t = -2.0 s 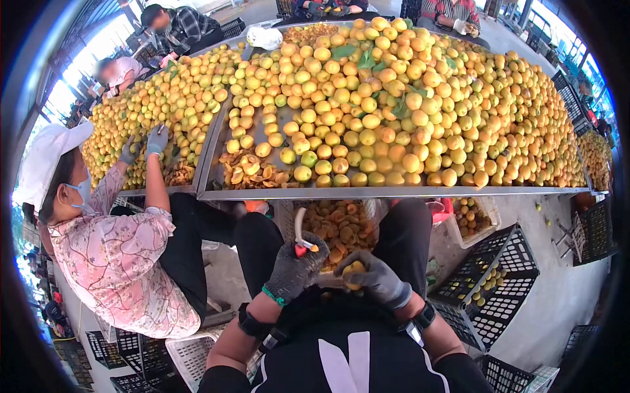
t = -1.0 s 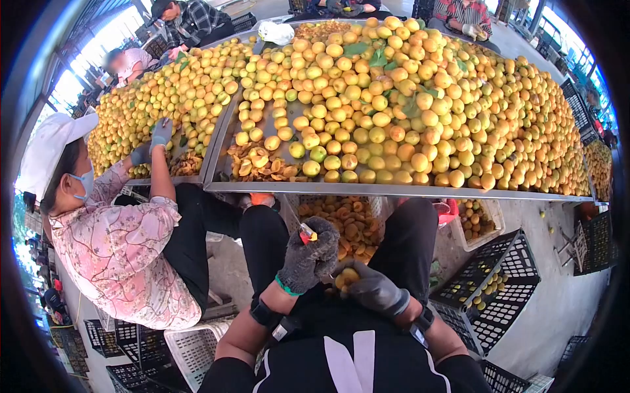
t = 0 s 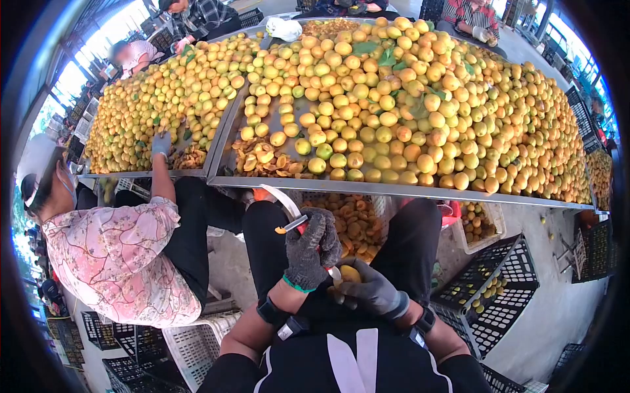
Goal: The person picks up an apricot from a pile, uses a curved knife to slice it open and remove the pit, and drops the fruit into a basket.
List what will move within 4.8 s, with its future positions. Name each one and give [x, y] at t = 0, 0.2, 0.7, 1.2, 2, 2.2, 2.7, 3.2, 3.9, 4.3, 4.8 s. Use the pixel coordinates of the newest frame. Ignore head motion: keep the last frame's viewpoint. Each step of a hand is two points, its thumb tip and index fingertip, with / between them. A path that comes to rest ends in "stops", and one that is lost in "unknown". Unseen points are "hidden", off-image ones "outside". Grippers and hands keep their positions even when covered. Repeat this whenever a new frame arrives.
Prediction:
curved red-handled knife with metal pitting tool: [299, 220] [300, 227] [300, 238] [295, 236] [297, 243] [302, 240] [292, 219] [295, 218] [282, 217] [236, 220] [247, 216]
cut yellow apricot: [348, 276] [346, 279] [345, 279] [346, 279] [346, 277] [349, 277] [345, 278] [343, 280] [345, 264] [302, 192] [307, 202]
left hand: [321, 219]/[327, 219] [322, 225]/[327, 224] [300, 236]/[318, 233] [311, 235]/[312, 229] [320, 248]/[321, 234] [326, 251]/[325, 234] [317, 223]/[317, 225] [316, 224]/[320, 227] [303, 213]/[305, 215] [253, 213]/[259, 224] [260, 211]/[264, 219]
right hand: [343, 283]/[335, 266] [341, 288]/[333, 268] [341, 284]/[335, 265] [342, 284]/[335, 265] [344, 278]/[338, 261] [344, 281]/[340, 262] [341, 283]/[340, 263] [339, 287]/[338, 267] [343, 274]/[336, 251] [306, 169]/[294, 184] [303, 196]/[296, 194]

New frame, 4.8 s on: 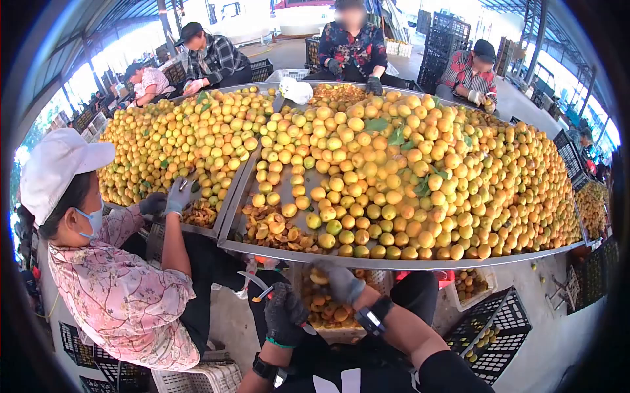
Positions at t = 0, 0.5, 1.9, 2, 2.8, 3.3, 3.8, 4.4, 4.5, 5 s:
curved red-handled knife with metal pitting tool: [270, 292] [284, 286] [294, 283] [297, 282] [358, 328] [354, 316] [346, 317] [352, 321] [355, 323] [359, 331]
yellow apricot: [318, 194] [318, 194] [308, 201] [323, 208] [372, 330] [366, 331] [364, 332] [375, 324] [375, 327] [374, 335]
left hand: [282, 288]/[286, 295] [298, 284]/[297, 292] [309, 286]/[312, 290] [313, 287]/[314, 290] [363, 337]/[362, 330] [352, 330]/[349, 315] [345, 330]/[339, 316] [353, 335]/[346, 319] [355, 337]/[349, 320] [350, 345]/[351, 328]
right hand: [316, 271]/[309, 267] [342, 249]/[332, 243] [311, 209]/[311, 196] [336, 214]/[324, 202] [371, 320]/[362, 316] [365, 327]/[356, 322] [361, 330]/[353, 325] [368, 336]/[368, 313] [367, 340]/[368, 315] [366, 347]/[365, 322]

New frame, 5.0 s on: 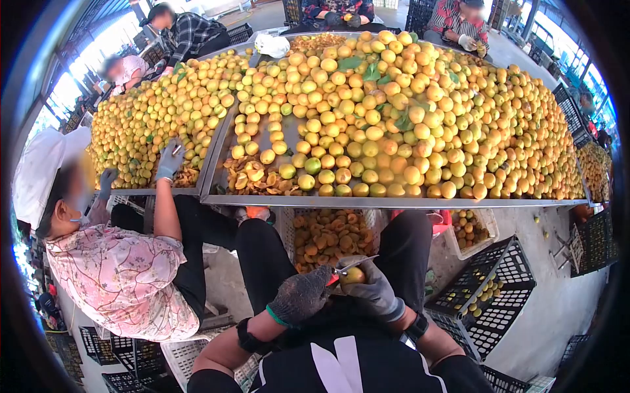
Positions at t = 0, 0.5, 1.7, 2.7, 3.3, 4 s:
yellow apricot: [352, 277] [354, 280] [367, 268] [358, 272] [350, 263] [350, 257]
left hand: [329, 291]/[329, 271] [336, 298]/[332, 271] [338, 288]/[330, 266] [331, 294]/[330, 276] [335, 287]/[327, 270] [331, 283]/[329, 257]
right hand: [344, 292]/[342, 263] [342, 294]/[345, 268] [359, 286]/[363, 254] [361, 285]/[351, 255] [349, 271]/[345, 246] [358, 256]/[340, 246]

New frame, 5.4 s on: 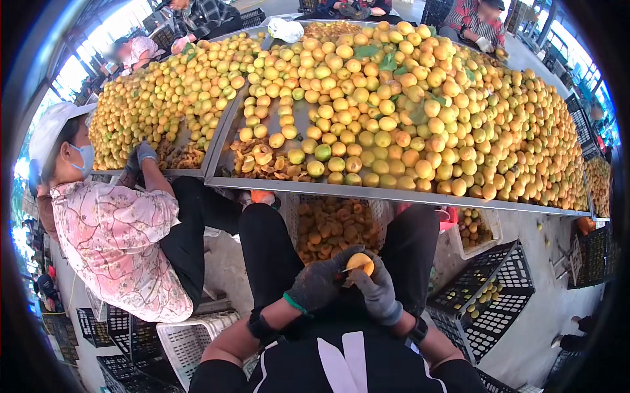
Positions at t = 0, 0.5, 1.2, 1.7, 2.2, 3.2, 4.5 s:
curved red-handled knife with metal pitting tool: [343, 274] [331, 254] [328, 238] [326, 219] [309, 214] [296, 228] [303, 226]
yellow apricot: [360, 265] [358, 264] [365, 270] [345, 288] [346, 285] [346, 268] [334, 287]
left hand: [347, 279]/[355, 250] [341, 268]/[344, 259] [344, 250]/[344, 241] [340, 227]/[347, 210] [330, 215]/[338, 213] [322, 223]/[325, 220] [331, 234]/[333, 222]
right hand: [352, 276]/[356, 254] [361, 273]/[357, 256] [363, 261]/[354, 249] [339, 271]/[326, 270] [351, 262]/[338, 270] [356, 254]/[342, 253] [324, 285]/[321, 268]

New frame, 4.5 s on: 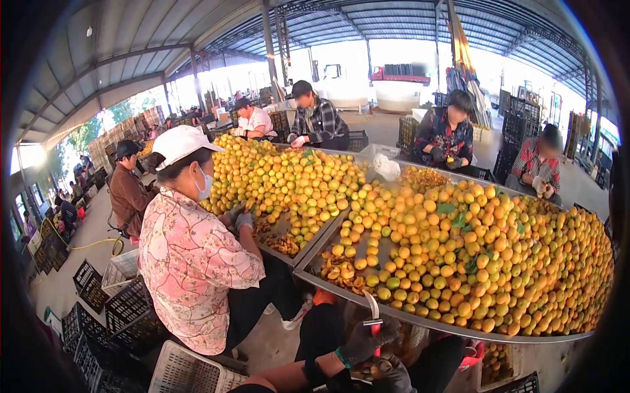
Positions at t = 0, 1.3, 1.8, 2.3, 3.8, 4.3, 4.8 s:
curved red-handled knife with metal pitting tool: [375, 322] [386, 331] [381, 327] [381, 328] [323, 298] [330, 293] [323, 296]
left hand: [391, 332]/[394, 325] [398, 331]/[402, 327] [390, 327]/[393, 322] [390, 330]/[393, 332] [321, 293]/[326, 295] [335, 295]/[332, 297] [331, 297]/[331, 297]
right hand: [369, 367]/[371, 356] [376, 373]/[375, 368] [370, 382]/[371, 372] [386, 371]/[389, 357] [396, 335]/[401, 332] [374, 346]/[371, 347] [382, 270]/[380, 267]

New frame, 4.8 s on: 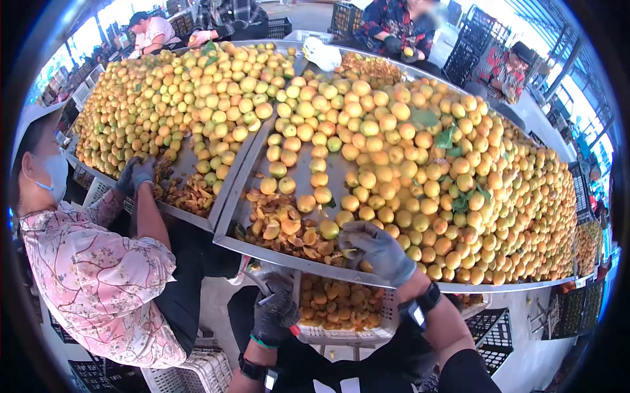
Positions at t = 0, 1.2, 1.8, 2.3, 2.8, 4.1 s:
curved red-handled knife with metal pitting tool: [269, 296] [274, 294] [277, 286] hidden hidden [380, 366]
yellow apricot: hidden hidden [303, 154] [420, 316] hidden [401, 369]
left hand: [281, 295]/[281, 292] [288, 296]/[290, 288] [297, 297]/[301, 289] [340, 311]/[343, 304] unknown
right hand: [353, 236]/[346, 226] [316, 188]/[310, 174] [308, 163]/[302, 145] [395, 292]/[389, 273] unknown

